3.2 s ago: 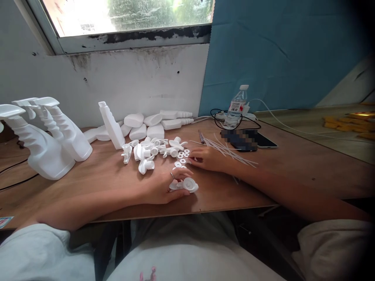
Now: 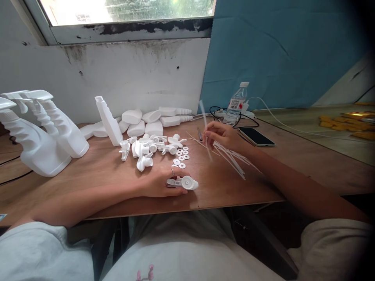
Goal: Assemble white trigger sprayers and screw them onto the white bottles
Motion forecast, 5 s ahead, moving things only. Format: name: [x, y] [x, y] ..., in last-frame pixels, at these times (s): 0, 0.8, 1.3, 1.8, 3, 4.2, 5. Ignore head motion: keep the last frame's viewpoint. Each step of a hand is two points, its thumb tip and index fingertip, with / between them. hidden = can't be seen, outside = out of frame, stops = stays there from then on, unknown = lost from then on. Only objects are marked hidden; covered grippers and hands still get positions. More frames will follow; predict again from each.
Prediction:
white trigger sprayer head: [185, 183] [185, 181] [186, 178] [185, 179] [263, 10] outside [197, 67]
thin white dip tube: [206, 130] [217, 127] [222, 124] [218, 135] [191, 75] [202, 57] hidden
white plastic spray bottle: [109, 122] [109, 122] [109, 122] [109, 122] [110, 123] [132, 105] [182, 145]
left hand: [185, 192]/[190, 178] [186, 189]/[189, 179] [187, 185]/[189, 181] [187, 185]/[190, 180] [118, 105]/[100, 103] [138, 112]/[135, 103] [194, 123]/[202, 121]
right hand: [207, 133]/[209, 134] [208, 146]/[205, 142] [189, 168]/[193, 172] [185, 172]/[189, 176] [226, 51]/[233, 37] outside [188, 105]/[195, 104]

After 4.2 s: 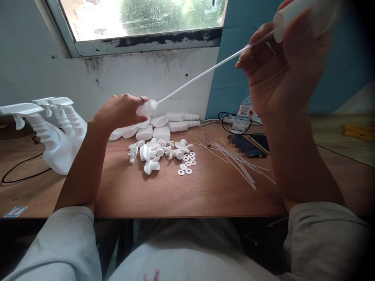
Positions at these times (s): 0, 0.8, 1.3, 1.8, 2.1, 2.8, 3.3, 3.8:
white trigger sprayer head: [308, 14] [207, 82] [198, 108] hidden hidden [180, 112] stops
white plastic spray bottle: [142, 111] [190, 151] [191, 181] [187, 182] [183, 183] [180, 170] stops
left hand: [148, 118]/[146, 109] [203, 131]/[211, 129] [203, 171]/[188, 156] [176, 122]/[192, 95] [187, 121]/[185, 109] [184, 113]/[184, 106] [179, 113]/[180, 107] [180, 112]/[180, 105]
right hand: [295, 17]/[283, 14] [197, 114]/[204, 113] [197, 137]/[207, 131] [181, 149]/[170, 144] [187, 142]/[172, 148] [184, 130]/[171, 129] [181, 130]/[171, 137] [177, 135]/[172, 142]

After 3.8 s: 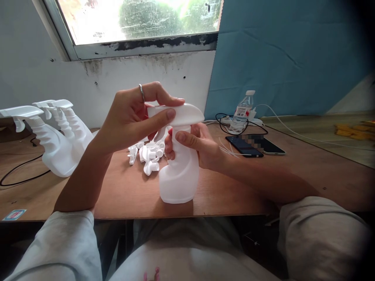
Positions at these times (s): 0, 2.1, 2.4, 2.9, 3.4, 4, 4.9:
white trigger sprayer head: [181, 116] [79, 102] [82, 103] [76, 104] stops
white plastic spray bottle: [180, 170] [97, 139] stops
white trigger sprayer head: [151, 166] [151, 166] [151, 166] [156, 163] [182, 177] [183, 185] [185, 187]
small white ring washer: hidden hidden hidden hidden [189, 158] [181, 183] [181, 186]
left hand: [179, 115]/[180, 108] [82, 106]/[80, 101] [89, 94]/[78, 93] [159, 170]/[160, 160] [178, 185]/[178, 173] [181, 196]/[178, 180] [177, 192]/[178, 190]
right hand: [178, 136]/[172, 143] [289, 41]/[272, 30] [265, 54]/[255, 48] [190, 167]/[189, 168] [193, 166]/[190, 167] [190, 189]/[184, 187] [190, 188]/[184, 190]

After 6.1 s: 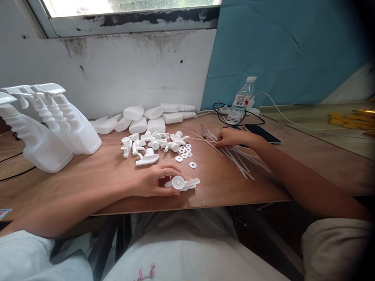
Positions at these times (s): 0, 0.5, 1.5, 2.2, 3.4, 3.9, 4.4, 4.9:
thin white dip tube: [230, 155] [218, 119] [214, 124] [201, 120] [194, 121] [193, 123] [187, 124] [180, 125]
right hand: [215, 146]/[224, 147] [219, 110]/[222, 113] [181, 170]/[183, 172] [175, 172]/[181, 176] [175, 172]/[180, 176] [173, 176]/[180, 182] [174, 178]/[178, 180] [178, 176]/[179, 175]

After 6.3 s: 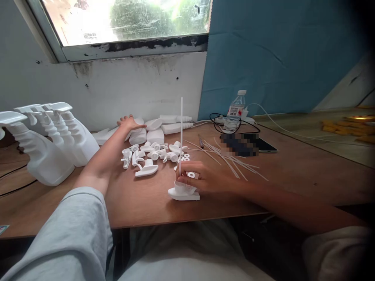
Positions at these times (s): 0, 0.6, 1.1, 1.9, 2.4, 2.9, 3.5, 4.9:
white trigger sprayer head: [184, 191] [197, 168] [199, 170] [202, 154] [234, 107] [241, 132] [212, 104] [177, 114]
thin white dip tube: [181, 137] [178, 130] [177, 136] hidden hidden hidden hidden hidden
white plastic spray bottle: [137, 123] [143, 112] [144, 116] [161, 124] [177, 132] [184, 156] [183, 157] [173, 169]
left hand: [146, 127]/[131, 116] [136, 125]/[130, 102] [133, 123]/[129, 104] [146, 128]/[154, 105] [159, 155]/[164, 114] [170, 186]/[169, 144] [183, 193]/[165, 150] [179, 115]/[168, 109]
right hand: [178, 180]/[181, 183] [188, 166]/[185, 163] [189, 167]/[186, 165] [196, 147]/[194, 142] [221, 121]/[210, 110] [264, 18]/[256, 23] [211, 110]/[205, 118] [183, 121]/[161, 131]

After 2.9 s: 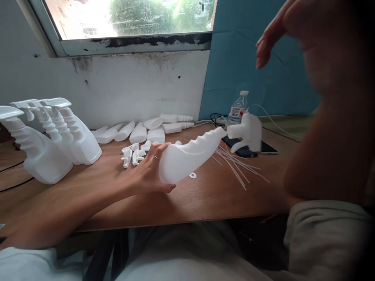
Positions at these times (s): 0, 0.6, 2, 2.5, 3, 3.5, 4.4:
white trigger sprayer head: [246, 133] [218, 103] [183, 112] stops
white plastic spray bottle: [187, 156] [186, 157] [178, 170] [178, 170] [178, 170] [177, 170] [182, 174]
left hand: [171, 186]/[172, 143] [185, 193]/[166, 150] [186, 113]/[174, 107] [184, 116]/[168, 111] [182, 115]/[166, 108] [182, 115]/[166, 109] [181, 118]/[166, 107]
right hand: [280, 12]/[271, 18] [218, 109]/[209, 118] [188, 120]/[164, 130] [179, 131]/[167, 130] [182, 125]/[167, 132] [188, 122]/[168, 131] [186, 129]/[171, 138]

